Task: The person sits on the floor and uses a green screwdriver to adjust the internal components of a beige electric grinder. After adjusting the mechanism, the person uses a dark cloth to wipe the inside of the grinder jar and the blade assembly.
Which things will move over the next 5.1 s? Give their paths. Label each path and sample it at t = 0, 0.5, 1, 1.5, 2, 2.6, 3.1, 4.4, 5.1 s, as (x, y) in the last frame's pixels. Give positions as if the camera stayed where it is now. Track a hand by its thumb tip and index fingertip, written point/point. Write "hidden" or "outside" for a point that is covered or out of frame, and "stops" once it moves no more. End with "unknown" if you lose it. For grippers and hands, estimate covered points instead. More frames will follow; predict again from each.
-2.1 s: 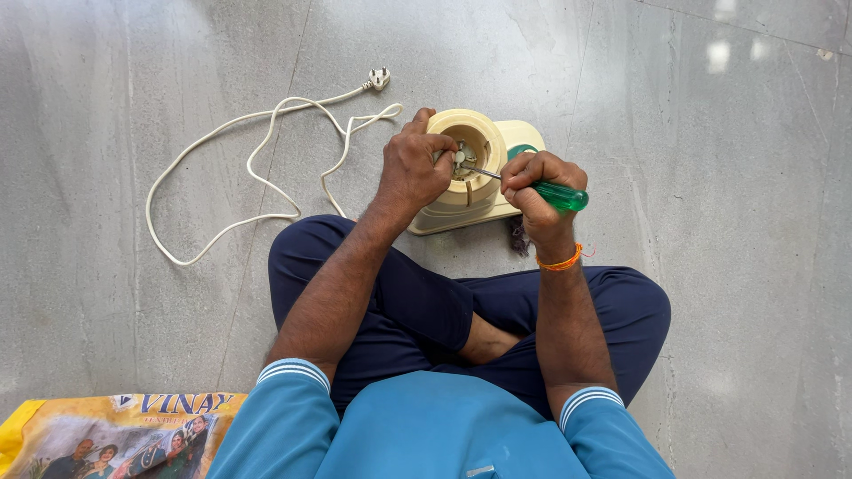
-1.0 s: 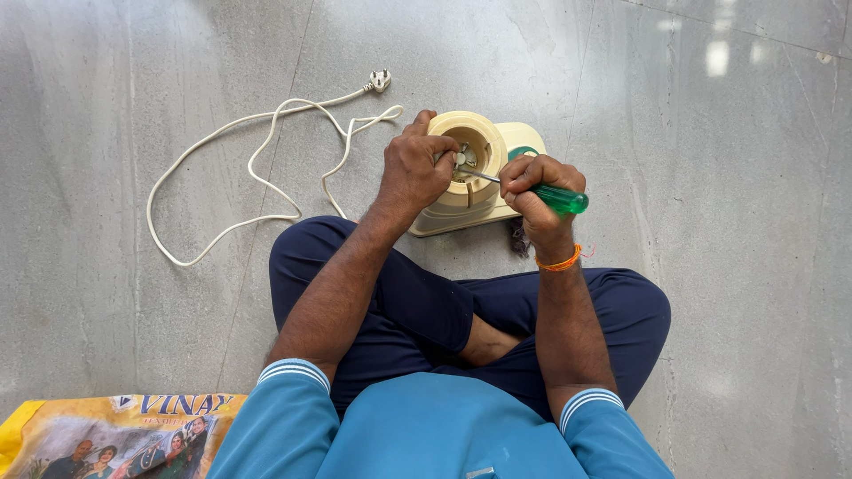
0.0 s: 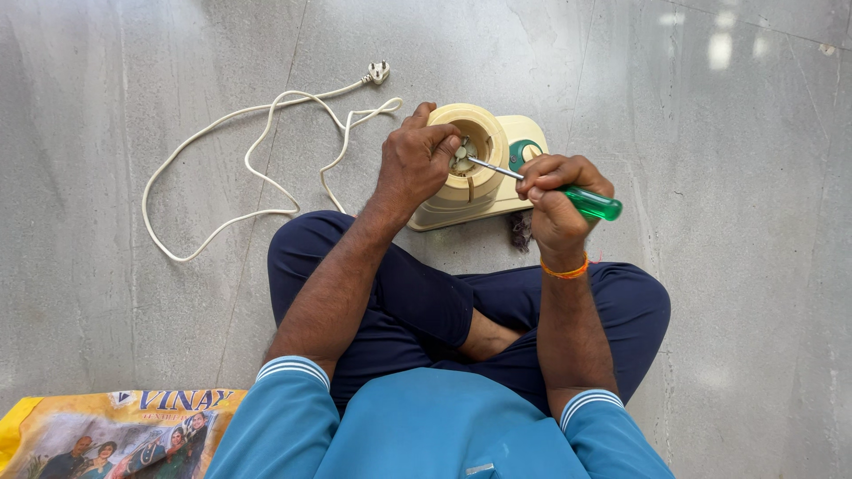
green-handled screwdriver: (552, 188) (590, 200) (707, 215) (623, 208) (610, 205) (547, 264) (495, 253) (481, 247) (485, 242)
left hand: (458, 138)/(456, 132) (514, 185)/(502, 178) (415, 126)/(413, 155) (381, 93)/(380, 114) (422, 112)/(414, 85) (470, 151)/(451, 91) (467, 135)/(453, 97) (455, 126)/(452, 101) (453, 125)/(453, 102)
right hand: (541, 192)/(545, 186) (596, 208)/(604, 198) (700, 217)/(714, 215) (617, 206)/(627, 198) (599, 200)/(607, 192) (527, 256)/(541, 253) (473, 249)/(489, 248) (466, 254)/(474, 253) (471, 246)/(481, 245)

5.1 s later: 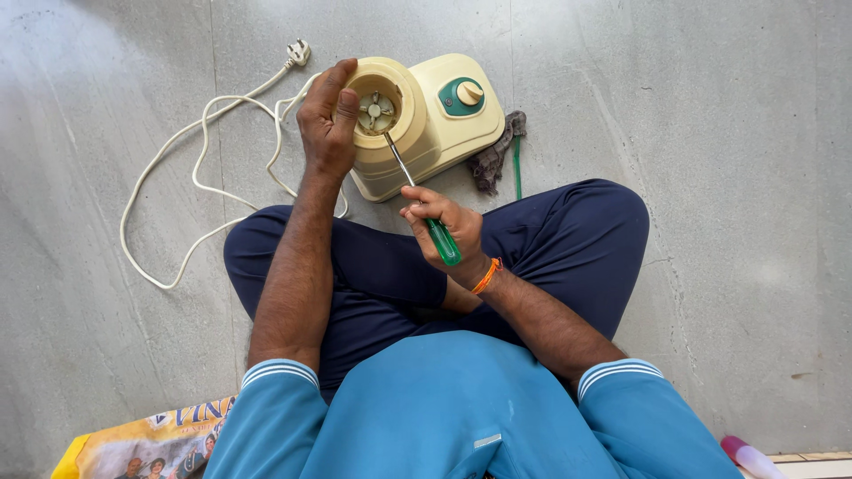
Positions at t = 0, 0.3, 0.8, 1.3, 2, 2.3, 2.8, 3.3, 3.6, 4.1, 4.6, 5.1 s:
green-handled screwdriver: (422, 204) (419, 198) (419, 199) (416, 203) (416, 209) (420, 203) (482, 208) (431, 221) stops
dark grey cloth: (494, 158) (494, 158) (494, 158) (494, 158) (494, 158) (494, 158) (494, 158) (494, 158) (494, 158) (533, 57) (482, 188) (424, 198)
thin green stick: (516, 168) (516, 168) (516, 168) (516, 168) (516, 168) (516, 168) (516, 168) (525, 156) (532, 147) (544, 131) (496, 194) (483, 185)
left hand: (352, 90)/(353, 64) (351, 90)/(352, 65) (352, 89)/(352, 64) (350, 85)/(350, 62) (351, 86)/(353, 63) (352, 85)/(352, 61) (353, 87)/(351, 62) (356, 86)/(353, 60) (353, 84)/(344, 52) (359, 92)/(355, 89) (477, 185)/(469, 172) (419, 134)/(420, 138)
right hand: (408, 212)/(415, 208) (405, 208)/(413, 202) (404, 204)/(412, 200) (401, 212)/(410, 207) (405, 220)/(412, 218) (408, 212)/(416, 210) (454, 200)/(457, 198) (500, 167)/(501, 160) (522, 160)/(528, 156) (541, 146)/(547, 140) (496, 203)/(499, 200) (499, 213)/(502, 207)

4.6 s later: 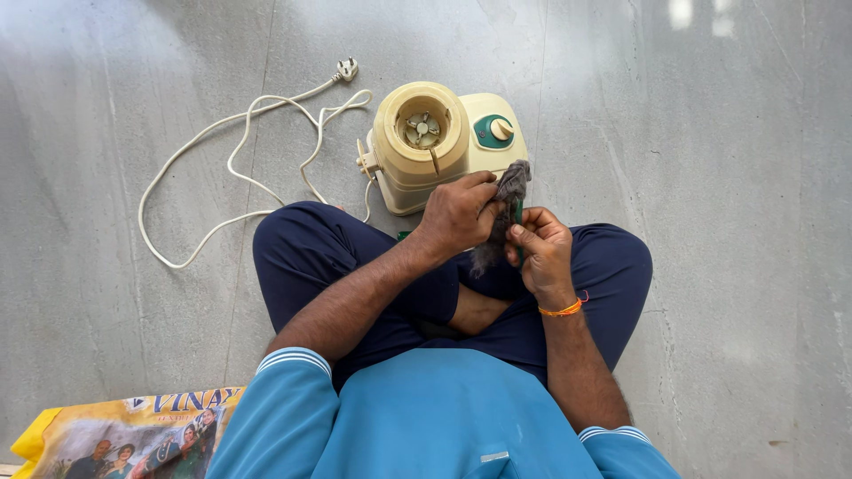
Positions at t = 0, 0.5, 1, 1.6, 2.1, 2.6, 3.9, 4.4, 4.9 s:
dark grey cloth: (506, 206) (456, 205) (474, 215) (435, 175) (435, 183) (460, 208) (461, 228) (450, 257) (407, 194)
left hand: (501, 203)/(495, 191) (460, 149)/(458, 154) (473, 225)/(465, 222) (414, 100)/(406, 91) (408, 96)/(405, 88) (418, 134)/(414, 133) (438, 209)/(440, 194) (450, 232)/(446, 221) (415, 135)/(407, 134)
right hand: (514, 224)/(517, 221) (512, 237)/(515, 232) (490, 230)/(485, 221) (451, 194)/(454, 189) (453, 207)/(455, 200) (483, 244)/(485, 239) (474, 244)/(472, 220) (474, 226)/(480, 224) (456, 194)/(453, 200)

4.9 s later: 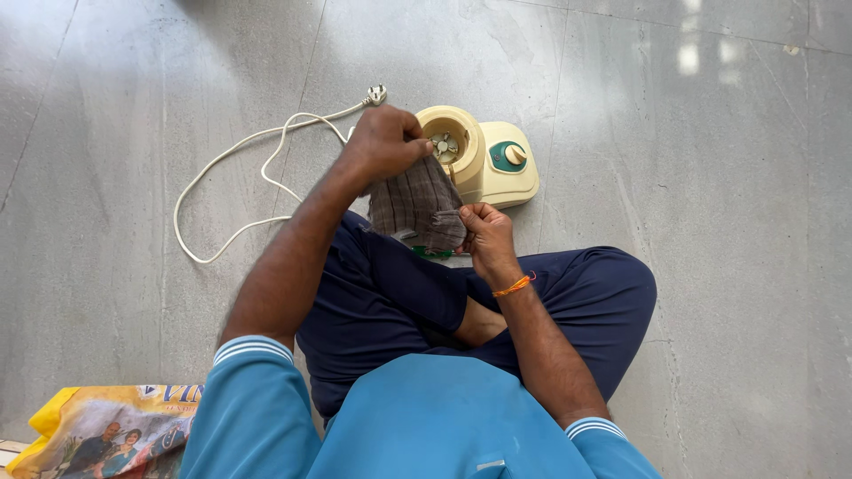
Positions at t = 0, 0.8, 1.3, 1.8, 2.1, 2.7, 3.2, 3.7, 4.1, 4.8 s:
dark grey cloth: (417, 202) (442, 193) (446, 196) (447, 201) (446, 196) (441, 192) (441, 196) (449, 200) (445, 199) (455, 274)
left hand: (428, 147)/(421, 145) (450, 153)/(440, 140) (453, 206)/(439, 160) (438, 193)/(438, 160) (442, 198)/(435, 160) (425, 148)/(434, 144) (437, 173)/(440, 162) (433, 179)/(434, 161) (443, 181)/(436, 156) (434, 230)/(433, 190)
right hand: (464, 206)/(460, 211) (461, 218)/(464, 217) (455, 219)/(465, 203) (463, 213)/(458, 190) (461, 212)/(463, 189) (466, 210)/(474, 185) (466, 211)/(472, 186) (466, 210)/(467, 190) (456, 216)/(458, 201) (474, 268)/(463, 266)

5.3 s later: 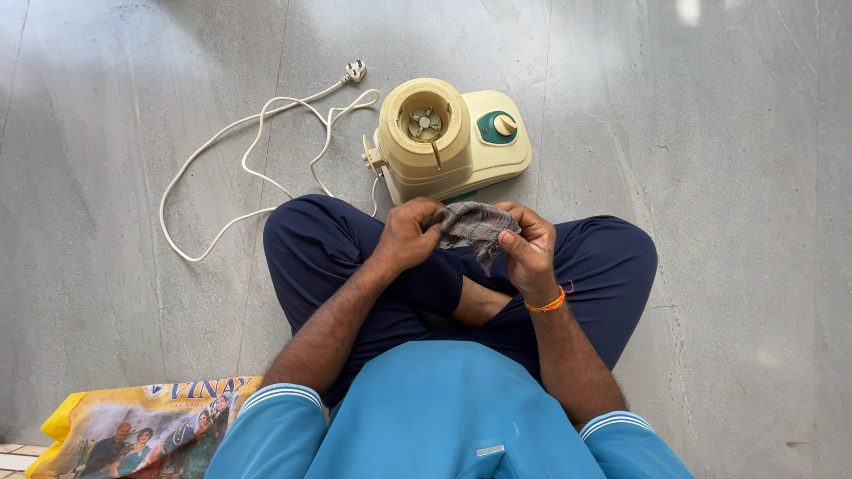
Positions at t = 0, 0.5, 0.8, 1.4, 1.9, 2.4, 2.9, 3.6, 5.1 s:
dark grey cloth: (477, 230) (466, 224) (470, 94) (409, 105) (399, 111) (404, 105) (409, 117) (411, 119) (447, 121)
left hand: (444, 225)/(445, 216) (446, 225)/(452, 217) (445, 167)/(376, 86) (450, 171)/(388, 94) stops
right hand: (500, 233)/(496, 227) (452, 230)/(458, 207) (468, 90)/(474, 71) (402, 93)/(408, 84) (410, 102)/(411, 101) (410, 99)/(417, 101) (406, 100)/(418, 98) (408, 100)/(417, 98) (454, 124)/(448, 121)

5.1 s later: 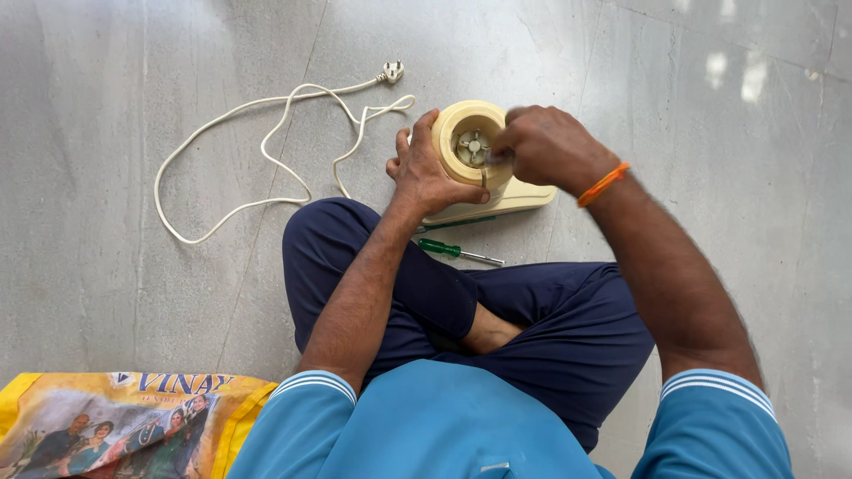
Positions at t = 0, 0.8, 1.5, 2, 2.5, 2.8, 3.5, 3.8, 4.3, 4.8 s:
dark grey cloth: (495, 154) (471, 153) (467, 136) (463, 135) (474, 129) (461, 138) (463, 138) (462, 136) (466, 134) (523, 126)
right hand: (502, 158)/(496, 155) (474, 166)/(465, 147) (477, 165)/(474, 135) (469, 155)/(480, 126) (465, 144)/(474, 127) (471, 165)/(462, 138) (475, 163)/(475, 132) (478, 173)/(477, 130) (473, 149)/(481, 129) (529, 116)/(528, 106)

